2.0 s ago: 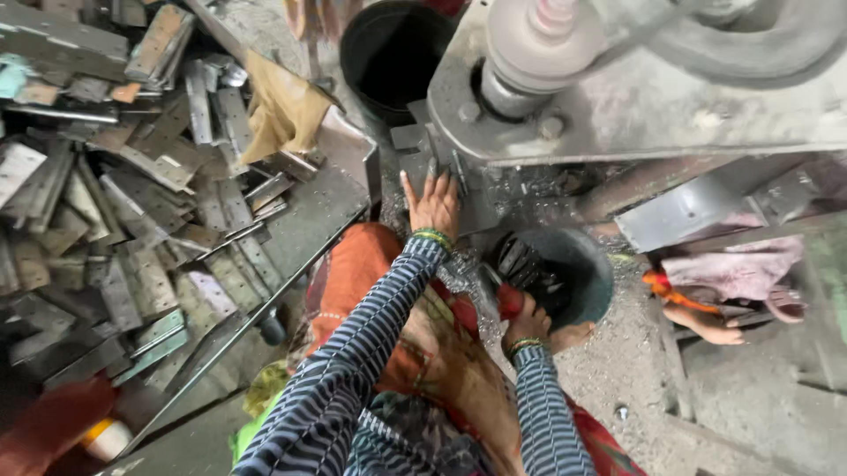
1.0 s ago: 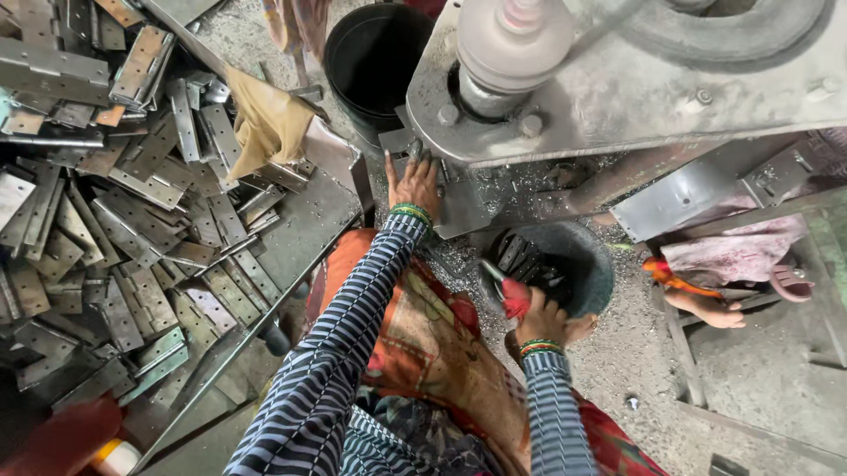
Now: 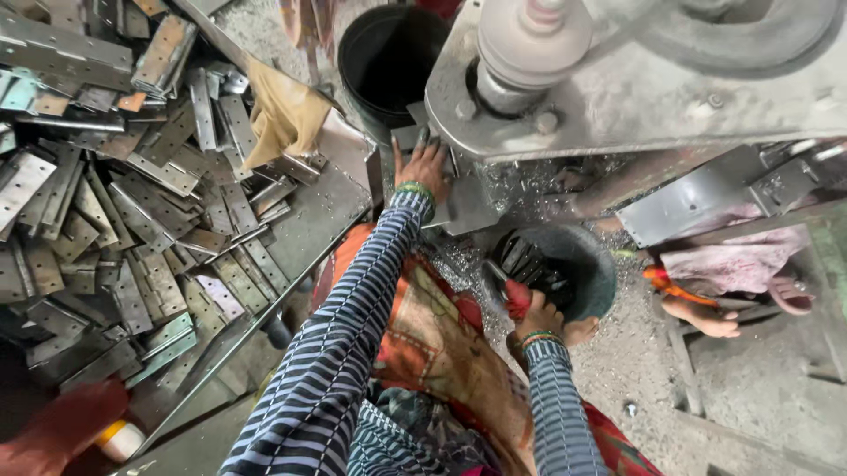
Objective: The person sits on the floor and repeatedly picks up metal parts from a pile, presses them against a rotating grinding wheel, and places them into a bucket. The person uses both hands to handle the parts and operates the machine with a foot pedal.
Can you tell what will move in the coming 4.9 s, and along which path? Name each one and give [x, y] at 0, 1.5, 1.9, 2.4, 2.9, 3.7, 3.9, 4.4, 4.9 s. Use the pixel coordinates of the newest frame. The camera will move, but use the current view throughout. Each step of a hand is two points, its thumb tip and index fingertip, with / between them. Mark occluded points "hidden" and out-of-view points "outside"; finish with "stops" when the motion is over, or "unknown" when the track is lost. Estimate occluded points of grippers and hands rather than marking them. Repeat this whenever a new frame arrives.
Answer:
left hand: [451, 178]/[446, 136] [483, 226]/[460, 188] [474, 220]/[455, 186] [464, 211]/[453, 177] [471, 217]/[452, 178] [458, 228]/[455, 190] [462, 217]/[454, 183] stops
right hand: [514, 315]/[535, 287] [522, 317]/[543, 285] [524, 314]/[543, 285] [525, 319]/[536, 289] [517, 323]/[527, 290] [523, 312]/[537, 287] [531, 311]/[544, 283] [526, 311]/[539, 286] [517, 311]/[533, 282]

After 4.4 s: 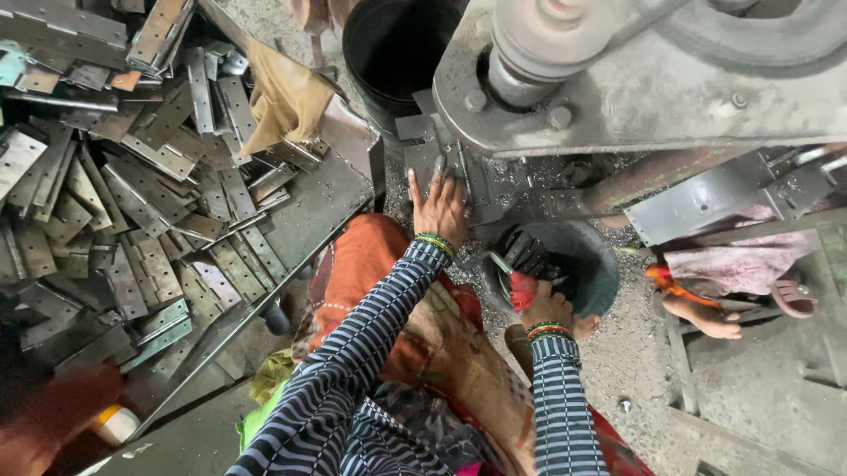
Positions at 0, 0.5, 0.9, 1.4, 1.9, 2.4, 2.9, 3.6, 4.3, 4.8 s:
steel hinge: [454, 169] [451, 170] [448, 156] [440, 146] [443, 146] hidden hidden hidden hidden hidden
small bunch of steel hinges: hidden hidden hidden hidden hidden [237, 268] [235, 258] [243, 250] [257, 240] [246, 238]
left hand: [457, 212]/[458, 181] [459, 207]/[454, 177] [453, 188]/[453, 157] [444, 169]/[448, 140] [455, 180]/[461, 147] [368, 231]/[359, 199] [240, 257]/[214, 249] [255, 254]/[224, 247] [286, 245]/[260, 233] [256, 234]/[239, 220]
right hand: [526, 306]/[541, 282] [517, 306]/[534, 277] [511, 318]/[530, 283] [511, 307]/[534, 275] [517, 310]/[535, 277] stops

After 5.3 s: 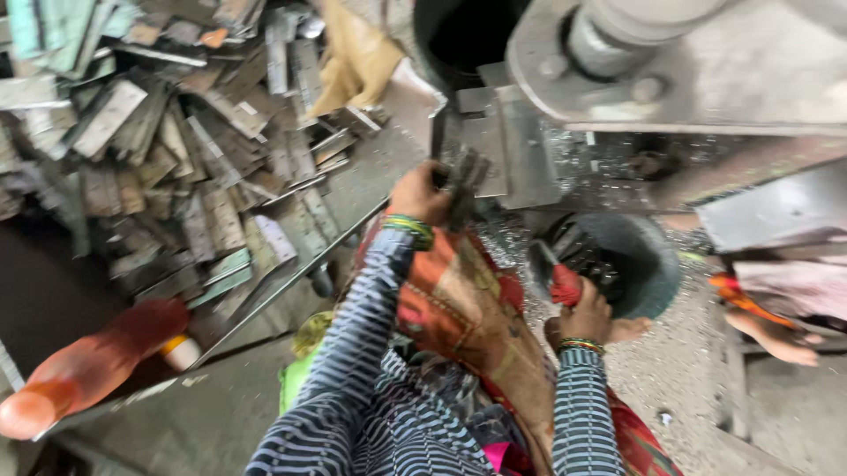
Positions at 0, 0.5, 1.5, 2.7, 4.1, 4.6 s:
small bunch of steel hinges: [463, 182] [519, 175] [520, 154] [511, 123] [515, 156] [527, 167]
left hand: [453, 183]/[445, 171] [536, 213]/[515, 165] [511, 201]/[514, 153] [507, 142]/[513, 105] [535, 214]/[527, 177] [536, 222]/[524, 177]

